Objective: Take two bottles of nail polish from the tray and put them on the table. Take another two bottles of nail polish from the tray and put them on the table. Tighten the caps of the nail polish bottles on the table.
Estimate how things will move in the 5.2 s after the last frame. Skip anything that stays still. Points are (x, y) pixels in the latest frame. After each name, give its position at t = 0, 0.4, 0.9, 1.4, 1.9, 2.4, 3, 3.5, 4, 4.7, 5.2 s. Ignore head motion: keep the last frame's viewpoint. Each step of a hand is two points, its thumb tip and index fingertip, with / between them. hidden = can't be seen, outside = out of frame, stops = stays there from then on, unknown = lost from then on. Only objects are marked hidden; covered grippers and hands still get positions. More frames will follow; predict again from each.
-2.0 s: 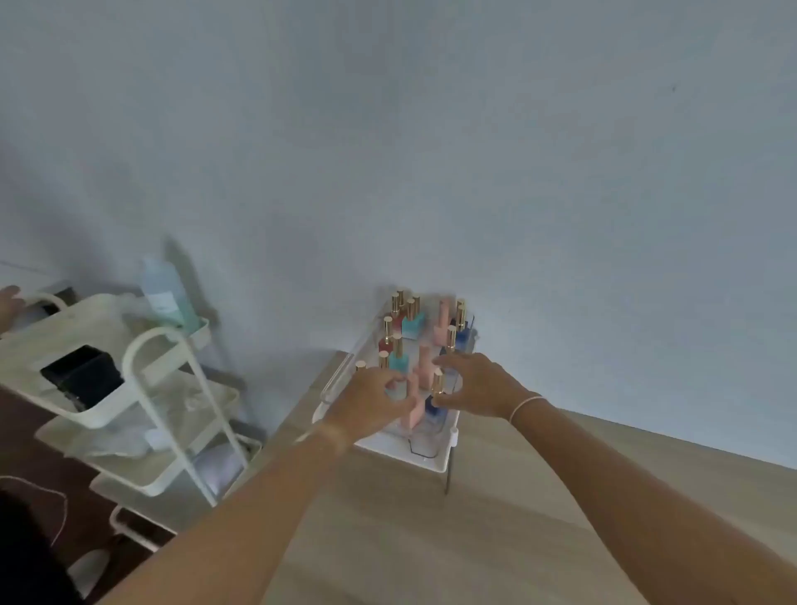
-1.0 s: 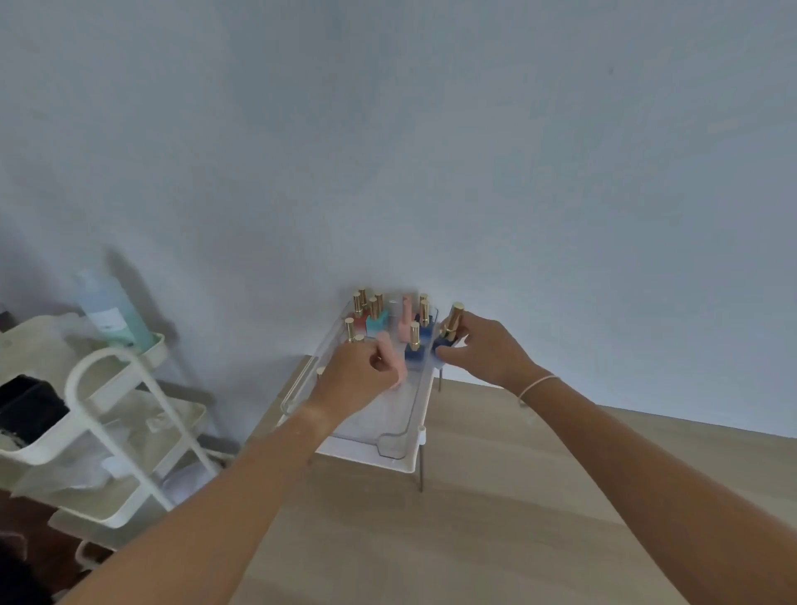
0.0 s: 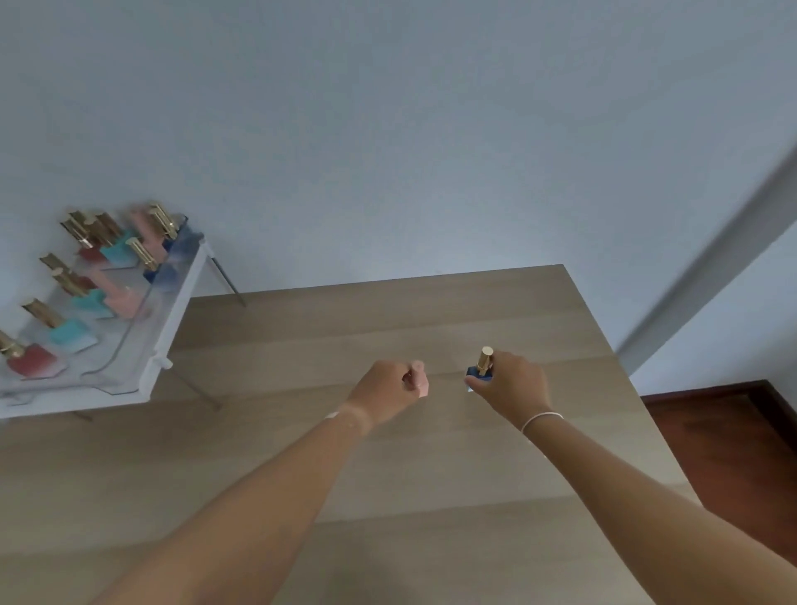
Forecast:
pink nail polish bottle: (420, 379) (433, 368) (430, 365) (420, 367) stops
dark blue nail polish bottle with gold cap: (479, 371) (481, 358) (477, 358) (457, 363) stops
red nail polish bottle with gold cap: (29, 358) (29, 358) (29, 358) (29, 358) (29, 358) (38, 352) (24, 340) (168, 309) (278, 390) (283, 385) (270, 386)
turquoise nail polish bottle with gold cap: (66, 331) (66, 331) (66, 331) (66, 331) (66, 331) (66, 331) (57, 316) (257, 305) (350, 379) (308, 388) (308, 388)
left hand: (417, 363)/(402, 395) (428, 356)/(426, 386) (427, 363)/(425, 369) (280, 303)/(283, 285) outside (19, 353)/(15, 347) (14, 343)/(10, 356) (162, 325)/(158, 327) (282, 407)/(270, 404) (287, 397)/(279, 392) (269, 401)/(268, 395)
right hand: (473, 375)/(490, 384) (472, 360)/(488, 364) (472, 366)/(492, 340) (352, 289)/(371, 258) (52, 321)/(64, 296) (64, 342)/(66, 315) (57, 329)/(70, 311) (257, 321)/(264, 307) (355, 389)/(356, 379) (304, 378)/(291, 342) (296, 364)/(315, 380)

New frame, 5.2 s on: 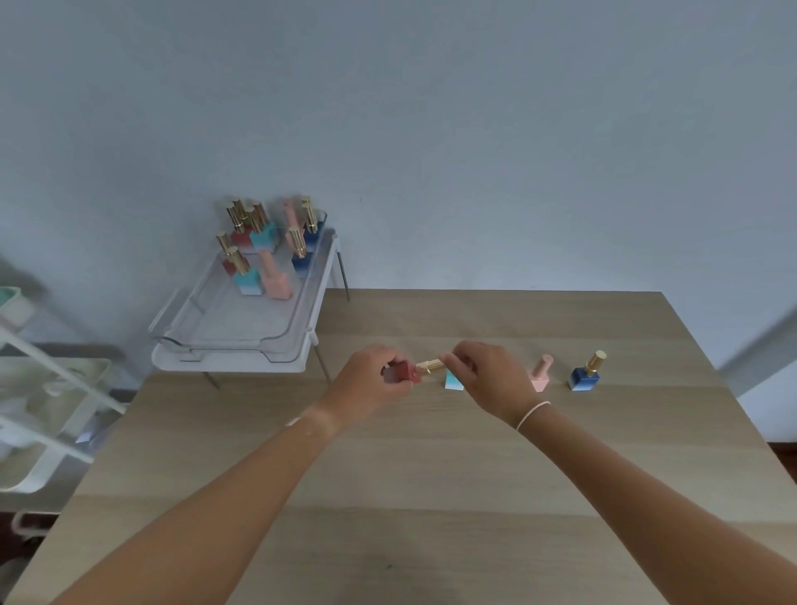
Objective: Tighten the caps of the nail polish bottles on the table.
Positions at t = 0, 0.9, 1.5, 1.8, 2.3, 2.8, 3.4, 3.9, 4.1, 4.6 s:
red nail polish bottle with gold cap: (408, 372) (404, 368) (402, 370) (403, 370) (416, 397) (399, 380) stops
turquoise nail polish bottle with gold cap: (455, 380) (455, 380) (455, 380) (455, 380) (455, 380) (455, 380) (455, 380) (461, 369) (465, 374) (464, 396)
left hand: (413, 385)/(416, 379) (411, 379)/(412, 372) (410, 380)/(410, 371) (411, 381)/(416, 373) (406, 407)/(407, 379) (360, 459)/(355, 426) (424, 438)/(417, 409) (449, 387)/(446, 364) (457, 391)/(454, 378) (460, 409)/(458, 398)
right hand: (443, 353)/(455, 371) (442, 353)/(456, 373) (439, 366)/(452, 376) (439, 363)/(452, 370) (435, 372)/(444, 372) (399, 359)/(407, 357) (479, 377)/(483, 384) (514, 419)/(514, 419) (505, 408)/(503, 402) (481, 387)/(472, 377)

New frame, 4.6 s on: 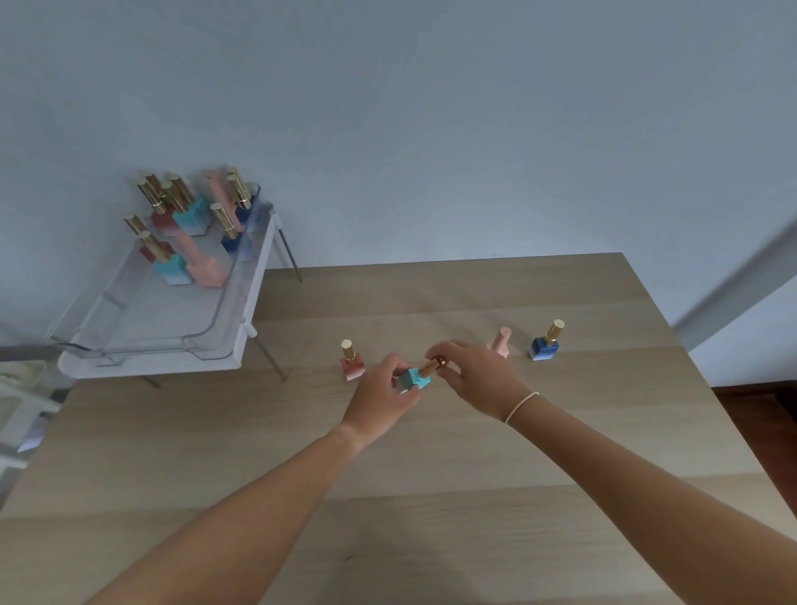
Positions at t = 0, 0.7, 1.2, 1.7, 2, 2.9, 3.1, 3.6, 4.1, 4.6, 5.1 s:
pink nail polish bottle: (501, 343) (501, 343) (501, 343) (501, 343) (501, 343) (501, 343) (502, 347) (508, 367) (484, 376) (482, 375) (487, 388)
turquoise nail polish bottle with gold cap: (417, 377) (408, 380) (409, 381) (433, 384) (400, 349) stops
left hand: (420, 389)/(417, 377) (410, 388)/(411, 374) (410, 390)/(410, 375) (377, 437)/(371, 403) (369, 447)/(366, 414) (499, 375)/(481, 340) (503, 359)/(495, 354) (501, 379)/(494, 372) (476, 386)/(475, 380) (476, 383)/(473, 375) (489, 394)/(473, 400)
right hand: (439, 365)/(430, 355) (427, 367)/(446, 375) (429, 366)/(443, 369) (419, 363)/(435, 366) (400, 335)/(410, 335) (545, 395)/(543, 396) (563, 401)/(560, 402) (533, 368)/(523, 340) (502, 372)/(508, 366) (509, 366)/(520, 372) (503, 372)/(513, 373)

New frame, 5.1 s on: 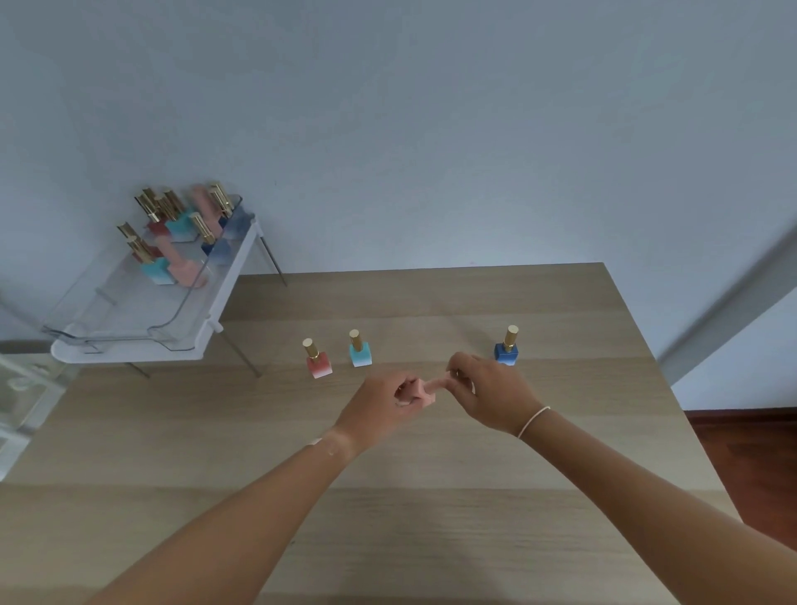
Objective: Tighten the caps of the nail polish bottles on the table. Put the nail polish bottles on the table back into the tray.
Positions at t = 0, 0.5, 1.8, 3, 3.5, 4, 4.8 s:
pink nail polish bottle: (425, 390) (428, 369) (420, 344) stops
dark blue nail polish bottle with gold cap: (507, 349) (507, 349) (505, 350) (454, 379) (483, 390) (476, 350) (462, 344)
left hand: (429, 397)/(407, 401) (385, 429)/(382, 404) (502, 367)/(496, 345) (453, 392)/(448, 386) (452, 405)/(449, 377) (381, 410)/(384, 392) (301, 356)/(308, 348)
right hand: (442, 375)/(456, 377) (417, 346)/(431, 349) (554, 391)/(555, 394) (481, 365)/(501, 382) (485, 370)/(486, 367) (476, 333)/(475, 322) (367, 347)/(349, 339)

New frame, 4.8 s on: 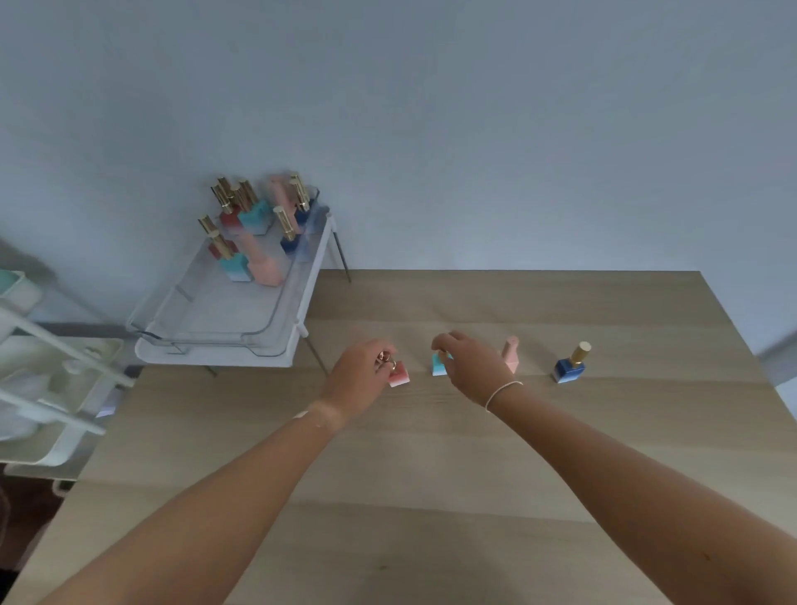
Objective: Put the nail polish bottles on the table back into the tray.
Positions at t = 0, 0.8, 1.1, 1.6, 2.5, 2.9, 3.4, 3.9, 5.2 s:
red nail polish bottle with gold cap: (396, 372) (128, 288) (140, 280) (184, 265) (186, 257) (185, 255) (182, 247) (177, 234) (174, 232)
turquoise nail polish bottle with gold cap: (440, 363) (211, 268) (189, 276) (214, 270) (216, 260) (218, 259) (214, 251) (217, 233) (212, 227)
left hand: (385, 364)/(391, 356) (123, 269)/(125, 242) (140, 261)/(147, 240) (192, 240)/(200, 224) (200, 235)/(215, 220) (210, 232)/(222, 216) (203, 224)/(217, 212) (203, 212)/(217, 206) (206, 199)/(217, 189)
right hand: (455, 357)/(433, 347) (230, 252)/(207, 235) (185, 261)/(178, 253) (208, 247)/(217, 241) (216, 236)/(217, 229) (218, 235)/(219, 230) (218, 227)/(218, 222) (226, 208)/(226, 205) (224, 203)/(226, 198)

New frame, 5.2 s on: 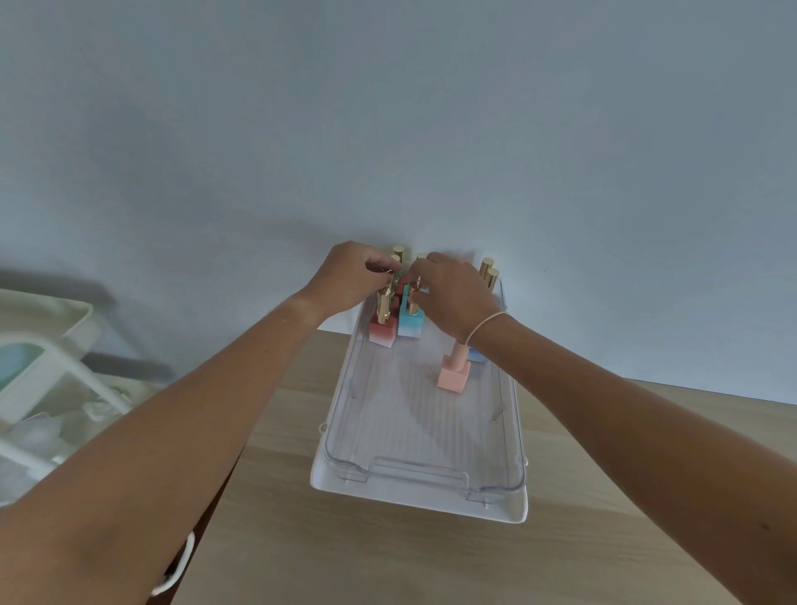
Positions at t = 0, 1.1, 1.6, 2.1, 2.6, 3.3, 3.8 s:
red nail polish bottle with gold cap: (382, 324) (383, 321) (386, 318) (387, 320) (414, 330) stops
turquoise nail polish bottle with gold cap: (411, 317) (411, 319) (411, 318) (411, 319) (428, 318) stops
left hand: (388, 275)/(397, 265) (380, 295)/(389, 283) (386, 291)/(391, 278) (388, 291)/(393, 270) (402, 308)/(408, 291) (462, 357)/(477, 327) (456, 355)/(469, 325)
right hand: (416, 286)/(410, 278) (417, 292)/(409, 282) (416, 291)/(409, 280) (417, 293)/(408, 279) (482, 298)/(471, 287) (526, 346)/(514, 332) (500, 330)/(490, 307)

